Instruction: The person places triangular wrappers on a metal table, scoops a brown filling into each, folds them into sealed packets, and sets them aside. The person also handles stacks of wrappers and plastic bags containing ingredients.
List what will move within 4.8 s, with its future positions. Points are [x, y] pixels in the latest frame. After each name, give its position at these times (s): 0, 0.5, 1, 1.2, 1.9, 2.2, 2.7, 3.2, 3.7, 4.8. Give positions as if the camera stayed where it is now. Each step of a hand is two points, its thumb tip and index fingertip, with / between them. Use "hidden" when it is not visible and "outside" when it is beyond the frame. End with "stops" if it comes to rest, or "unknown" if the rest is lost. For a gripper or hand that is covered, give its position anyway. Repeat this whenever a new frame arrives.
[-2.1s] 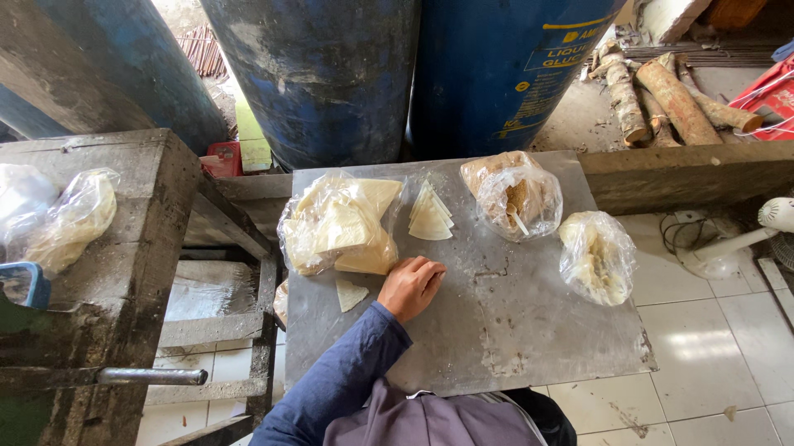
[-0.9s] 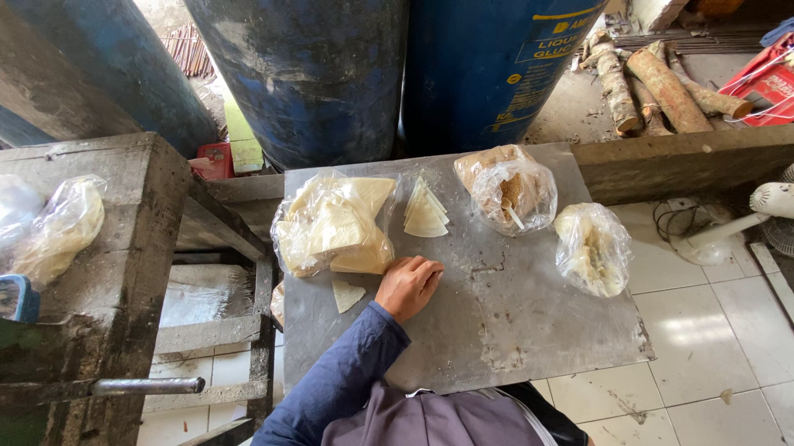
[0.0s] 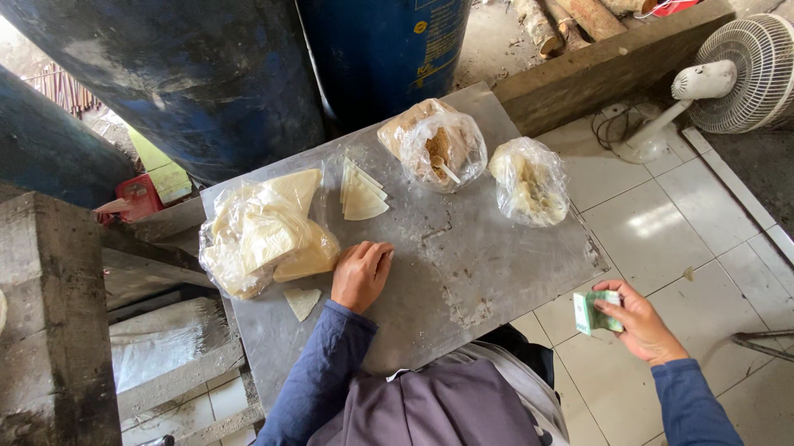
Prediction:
right hand: [599, 308]/[595, 295] [548, 371]/[539, 359] [519, 346]/[512, 335] [519, 331]/[508, 320] [499, 333]/[501, 311] [502, 332]/[503, 313] [505, 335]/[505, 318] [510, 341]/[509, 325] [515, 348]/[512, 334] [527, 348]/[520, 338]

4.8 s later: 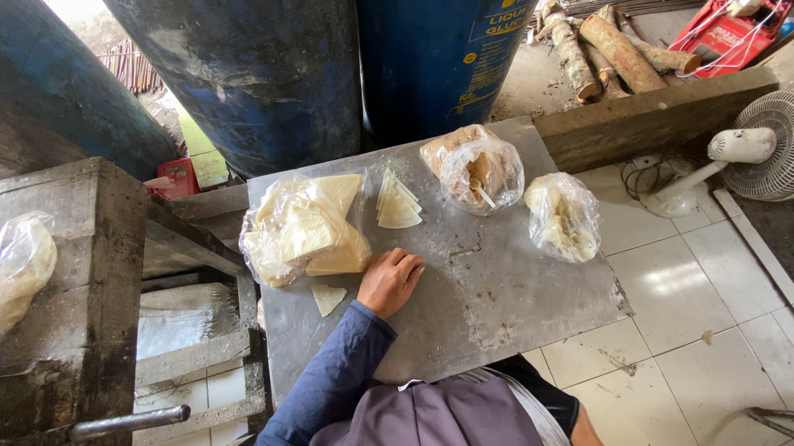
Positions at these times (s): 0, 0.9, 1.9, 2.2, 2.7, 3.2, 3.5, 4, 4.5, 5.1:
folded green banknotes: hidden [596, 375] outside [574, 424] [609, 428] outside outside outside outside outside
orange banknote: hidden hidden hidden hidden [584, 387] [560, 387] outside outside outside hidden
left hand: [421, 270]/[420, 263] [420, 269]/[420, 261] [514, 358]/[535, 351] [540, 391]/[545, 388] [586, 389]/[591, 366] [567, 388]/[555, 368] [492, 354]/[495, 345] [454, 337]/[457, 330] [449, 340]/[453, 333] [444, 343]/[447, 336]
right hand: [540, 384]/[534, 373] [608, 362]/[602, 358] [597, 398]/[592, 391] [562, 398]/[555, 399] [593, 382]/[584, 388] [594, 397]/[595, 392] outside outside outside outside

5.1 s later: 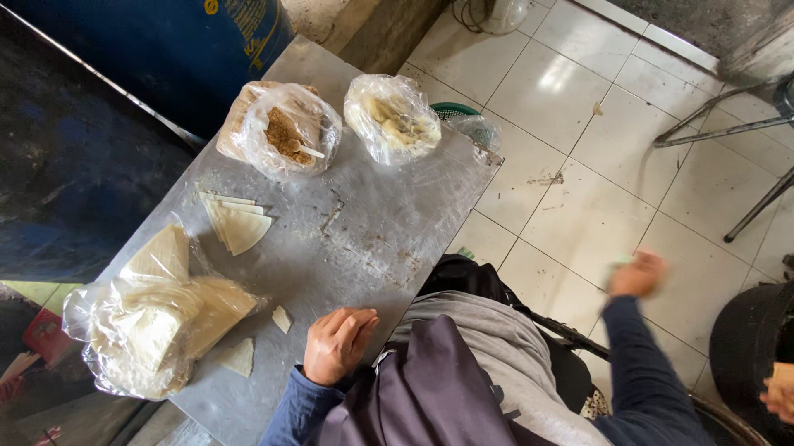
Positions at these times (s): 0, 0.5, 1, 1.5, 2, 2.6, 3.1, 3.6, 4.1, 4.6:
left hand: [375, 320]/[370, 314] [374, 317]/[369, 312] [374, 316]/[368, 312] [373, 315]/[368, 309] [371, 316]/[365, 311] [371, 316]/[365, 309] [371, 314]/[366, 307] [370, 307]/[366, 299] [374, 305]/[370, 297] [369, 314]/[363, 310]
right hand: [654, 249]/[649, 256] [501, 287]/[489, 278] [464, 270]/[459, 258] [517, 299]/[502, 293] [474, 279]/[474, 275] [463, 258]/[457, 250] [462, 282]/[457, 278] [531, 228]/[524, 225] [476, 265]/[469, 266] [541, 164]/[540, 158]

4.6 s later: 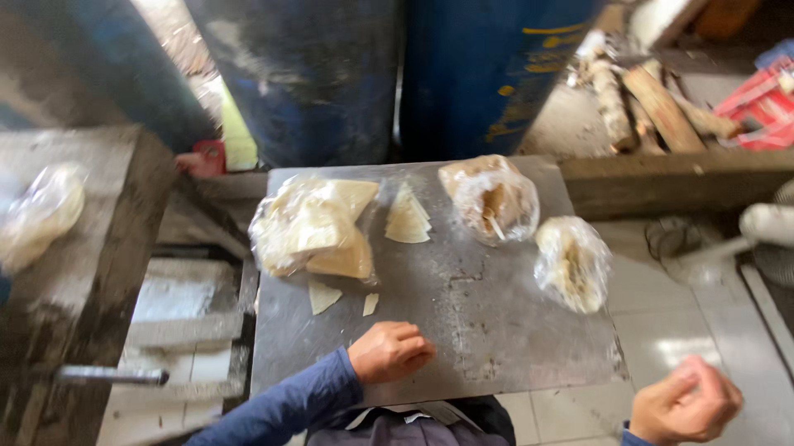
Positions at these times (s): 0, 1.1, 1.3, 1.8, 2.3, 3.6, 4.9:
white plastic spoon: [496, 227] [496, 227] [496, 227] [496, 227] [496, 227] [464, 178] [473, 172]
triangular pastry wrapper: [406, 221] [406, 221] [406, 221] [369, 189] [376, 193] [405, 241] [402, 242]
left hand: [428, 357]/[427, 350] [374, 252]/[364, 231] [384, 254]/[375, 226] [400, 245]/[374, 214] [401, 246]/[374, 213] [396, 257]/[383, 258] [388, 253]/[379, 249]
right hand: [680, 363]/[683, 358] [381, 214]/[380, 210] [384, 202]/[386, 199] [383, 211]/[377, 198] [384, 184]/[384, 183] [474, 184]/[480, 175] [490, 176]/[488, 176]

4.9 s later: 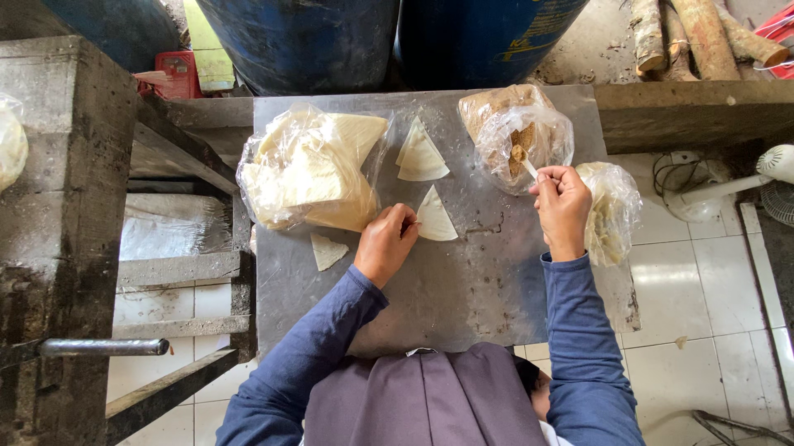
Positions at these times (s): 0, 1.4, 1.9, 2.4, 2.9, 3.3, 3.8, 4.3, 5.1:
white plastic spoon: [527, 166] [446, 227] [521, 159] [497, 199] [496, 204] [496, 208] [528, 161] [518, 175] [518, 175]
right hand: [540, 175]/[538, 175] [467, 237]/[459, 225] [534, 173]/[537, 169] [523, 189]/[520, 178] [514, 199]/[506, 191] [511, 202]/[509, 197] [526, 175]/[532, 164] [455, 234]/[441, 225] [442, 233]/[441, 221]

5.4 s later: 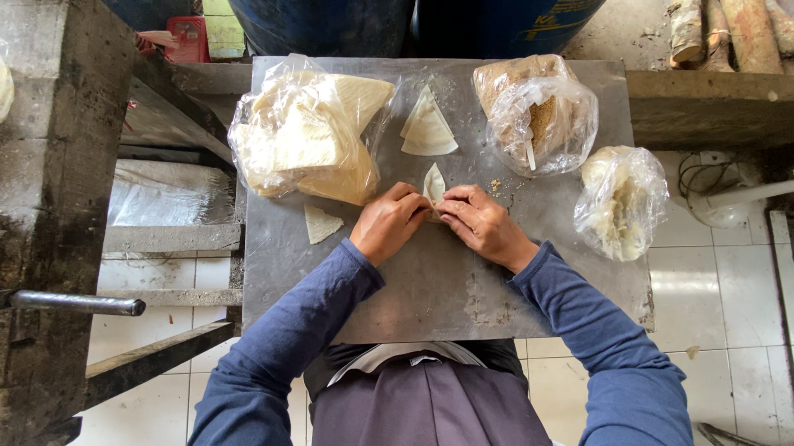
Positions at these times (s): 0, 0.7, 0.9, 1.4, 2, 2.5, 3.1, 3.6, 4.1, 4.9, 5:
left hand: [426, 214]/[424, 207] [425, 221]/[428, 205] [428, 221]/[429, 206] [427, 222]/[427, 208] [425, 209]/[425, 200] [428, 220]/[427, 209] [428, 216]/[424, 207] [426, 213]/[422, 205] [423, 207]/[422, 202] [413, 191]/[418, 176] [413, 191]/[418, 177]
right hand: [445, 218]/[441, 205] [441, 228]/[438, 207] [442, 221]/[437, 205] [443, 218]/[436, 205] [442, 211]/[440, 197] [442, 217]/[439, 207] [439, 217]/[438, 207] [438, 214]/[437, 204] [445, 210]/[439, 196] [434, 195]/[432, 172] [434, 190]/[433, 176]

